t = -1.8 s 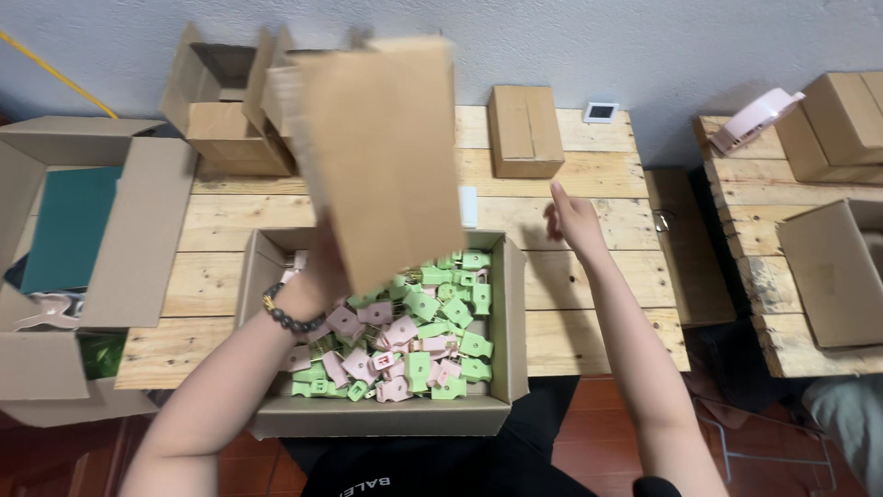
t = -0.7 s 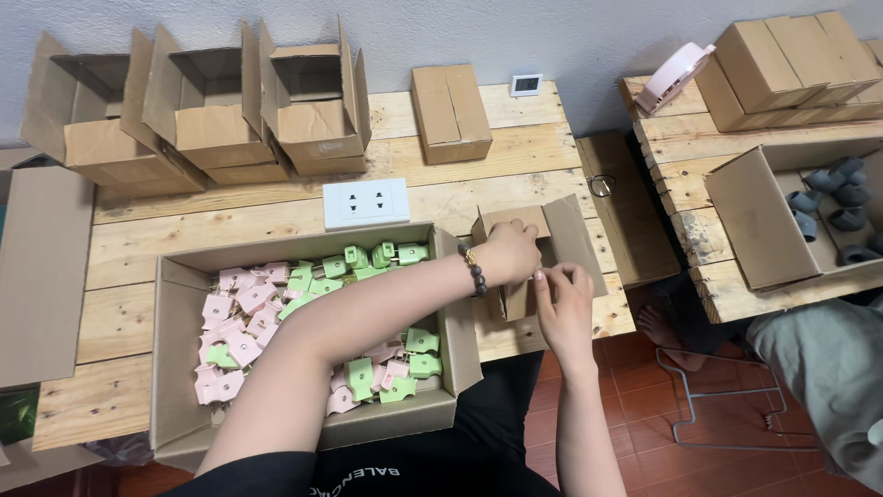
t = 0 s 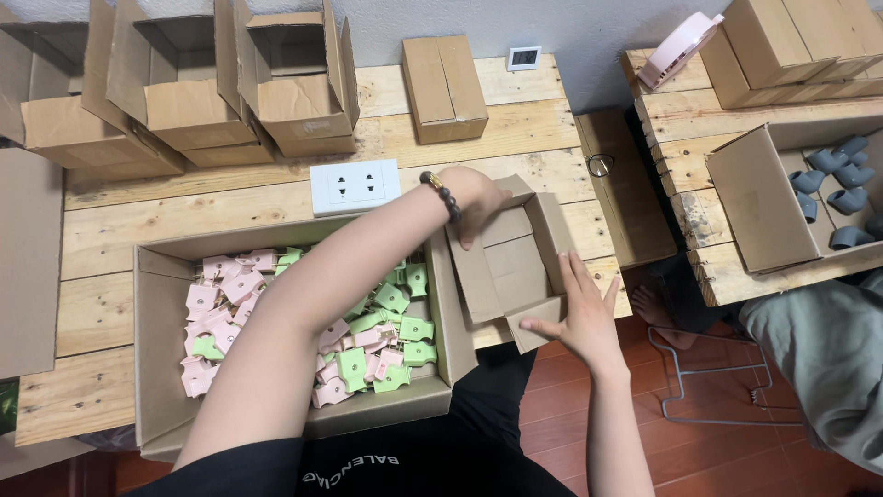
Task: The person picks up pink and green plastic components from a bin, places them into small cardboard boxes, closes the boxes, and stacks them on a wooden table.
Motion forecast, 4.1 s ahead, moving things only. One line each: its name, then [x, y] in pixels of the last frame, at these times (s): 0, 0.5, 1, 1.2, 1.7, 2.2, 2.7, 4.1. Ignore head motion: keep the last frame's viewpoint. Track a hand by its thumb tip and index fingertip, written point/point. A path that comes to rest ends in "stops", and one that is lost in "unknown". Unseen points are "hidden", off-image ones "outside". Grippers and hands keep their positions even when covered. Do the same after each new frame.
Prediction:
green plastic plug: hidden hidden hidden hidden hidden [365, 248] [384, 280] [383, 283]
left hand: [457, 248]/[502, 203] [468, 243]/[488, 224] [458, 222]/[483, 199] [374, 233]/[390, 246] [308, 258]/[317, 272] [348, 271]/[353, 232] [353, 299]/[343, 266] [353, 307]/[352, 259]
right hand: [515, 324]/[561, 252] [517, 315]/[552, 302] [541, 332]/[567, 268] [577, 311]/[601, 276] [410, 388]/[407, 361] [390, 336]/[392, 294] [415, 290]/[429, 252] [411, 296]/[424, 265]

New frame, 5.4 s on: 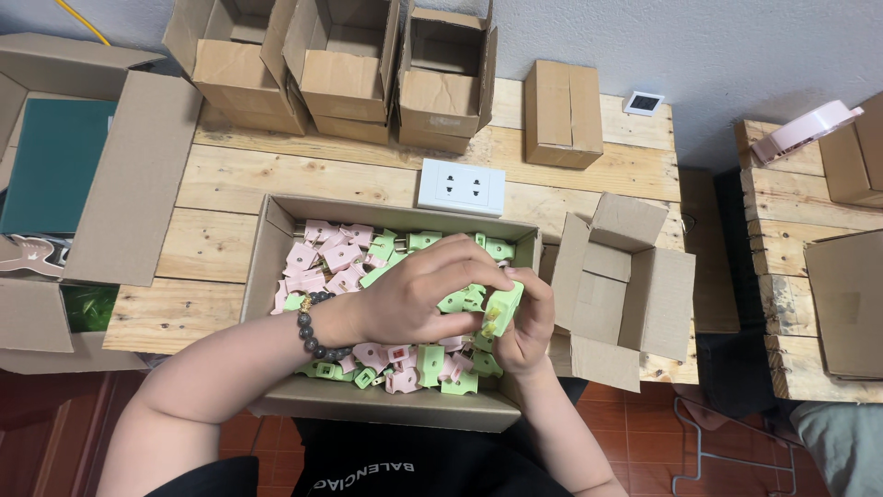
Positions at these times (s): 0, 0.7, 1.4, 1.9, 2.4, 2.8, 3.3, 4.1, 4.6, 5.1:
green plastic plug: [501, 309] [500, 290] [494, 297] [494, 289] [503, 299] [503, 284] [502, 291] [491, 280] [489, 290] [490, 294]
left hand: [492, 311]/[511, 287] [484, 299]/[504, 267] [495, 321]/[487, 277] [478, 291]/[500, 269] [486, 315]/[489, 287] [473, 279]/[501, 251] [488, 301]/[494, 268] [492, 300]/[500, 260] [494, 315]/[491, 271] [474, 298]/[504, 270]
right hand: [503, 313]/[508, 272] [495, 314]/[530, 272] [513, 322]/[521, 283] [494, 316]/[526, 289] [536, 314]/[509, 294] [504, 309]/[539, 280] [514, 317]/[525, 278] [513, 298]/[522, 258] [517, 309]/[519, 280] [483, 314]/[497, 287]

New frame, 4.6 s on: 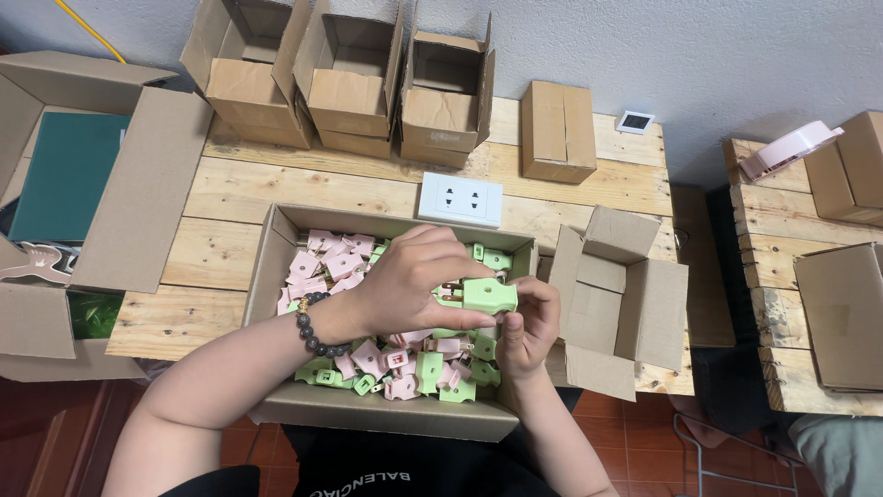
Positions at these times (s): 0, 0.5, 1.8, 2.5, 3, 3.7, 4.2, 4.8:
left hand: [493, 318]/[490, 275] [474, 303]/[503, 276] [483, 298]/[497, 262] [490, 304]/[501, 265] [490, 316]/[486, 273] [482, 292]/[501, 268] [489, 303]/[504, 280] [492, 297]/[487, 268]
right hand: [515, 315]/[517, 287] [483, 320]/[496, 293] [512, 306]/[531, 276] [506, 291]/[501, 261] [499, 319]/[507, 272] [512, 303]/[536, 279] [513, 301]/[502, 248] [496, 307]/[484, 297]

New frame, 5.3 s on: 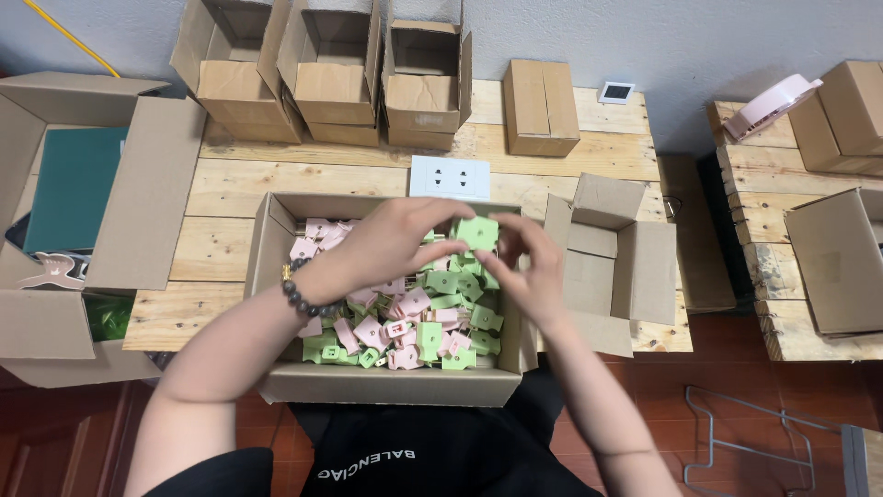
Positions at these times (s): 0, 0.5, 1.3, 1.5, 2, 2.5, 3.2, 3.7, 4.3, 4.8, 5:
green plastic plug: [477, 233] hidden hidden hidden hidden hidden hidden [446, 164] [446, 179] [607, 209] [585, 235]
left hand: [465, 245]/[472, 219] [465, 166]/[464, 159] [476, 157]/[475, 165] [476, 162]/[475, 168] [442, 156]/[453, 157] [439, 156]/[454, 152] [438, 183]/[444, 165] [448, 185]/[456, 153] [443, 200]/[449, 170] [445, 188]/[451, 171] [445, 188]/[450, 171]
right hand: [478, 250]/[494, 215] [499, 181]/[493, 155] [480, 204]/[487, 174] [479, 199]/[485, 168] [481, 198]/[478, 162] [482, 204]/[480, 164] [481, 205]/[479, 163] [480, 206]/[477, 166] [452, 197]/[458, 177] [608, 222]/[613, 218] [589, 245]/[591, 241]

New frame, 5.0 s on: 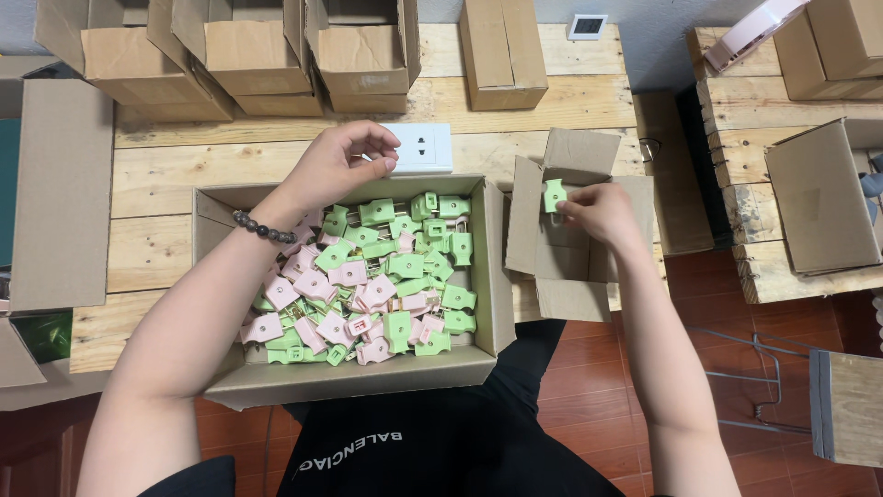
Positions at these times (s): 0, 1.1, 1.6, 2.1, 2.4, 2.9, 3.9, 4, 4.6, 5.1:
green plastic plug: [555, 196] [542, 195] [531, 195] stops
green plastic plug: hidden hidden [446, 213] [414, 199] [423, 208] [427, 200] [425, 206] [425, 208] [425, 224] [418, 211]
left hand: [393, 164]/[398, 143] [419, 189]/[430, 184] [436, 238]/[440, 239] [405, 222]/[406, 191] [402, 230]/[401, 204] [394, 208]/[398, 179] [397, 218]/[401, 181] [402, 226]/[407, 181] [408, 239]/[415, 196] [406, 224]/[405, 189]
right hand: [559, 206]/[562, 201] [544, 191]/[549, 176] [447, 199]/[440, 188] [446, 226]/[478, 155] [433, 238]/[460, 173] [447, 226]/[471, 186] [447, 231]/[464, 193] [444, 235]/[466, 196] [420, 244]/[442, 193] [402, 220]/[416, 171]

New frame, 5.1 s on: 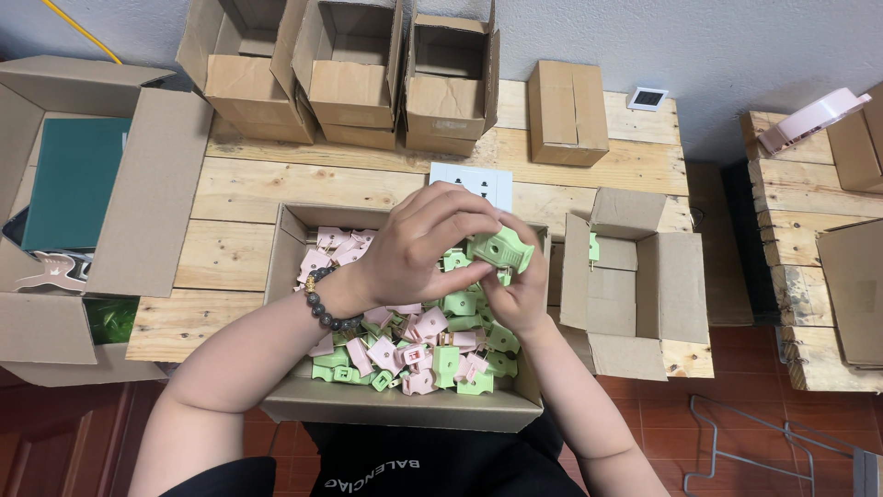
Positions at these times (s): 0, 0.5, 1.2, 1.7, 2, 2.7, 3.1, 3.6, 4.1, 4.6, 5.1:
green plastic plug: [501, 250] [497, 251] [497, 250] [500, 243] [492, 251] [489, 250] [486, 246] [509, 239] [500, 231] [499, 235] [505, 242]
left hand: [493, 262]/[502, 229] [494, 270]/[489, 230] [487, 268]/[491, 230] [483, 255]/[502, 223] [477, 260]/[500, 231] [492, 266]/[504, 230] [498, 274]/[492, 230] [485, 248]/[511, 224] [488, 242]/[497, 203] [482, 238]/[496, 211] [487, 255]/[492, 223]
right hand: [477, 255]/[498, 212] [525, 268]/[523, 239] [517, 268]/[519, 245] [518, 257]/[533, 238] [486, 271]/[518, 257] [512, 242]/[497, 215] [509, 240]/[471, 252] [536, 248]/[515, 227] [520, 253]/[531, 233] [512, 254]/[526, 231] [520, 252]/[520, 230]

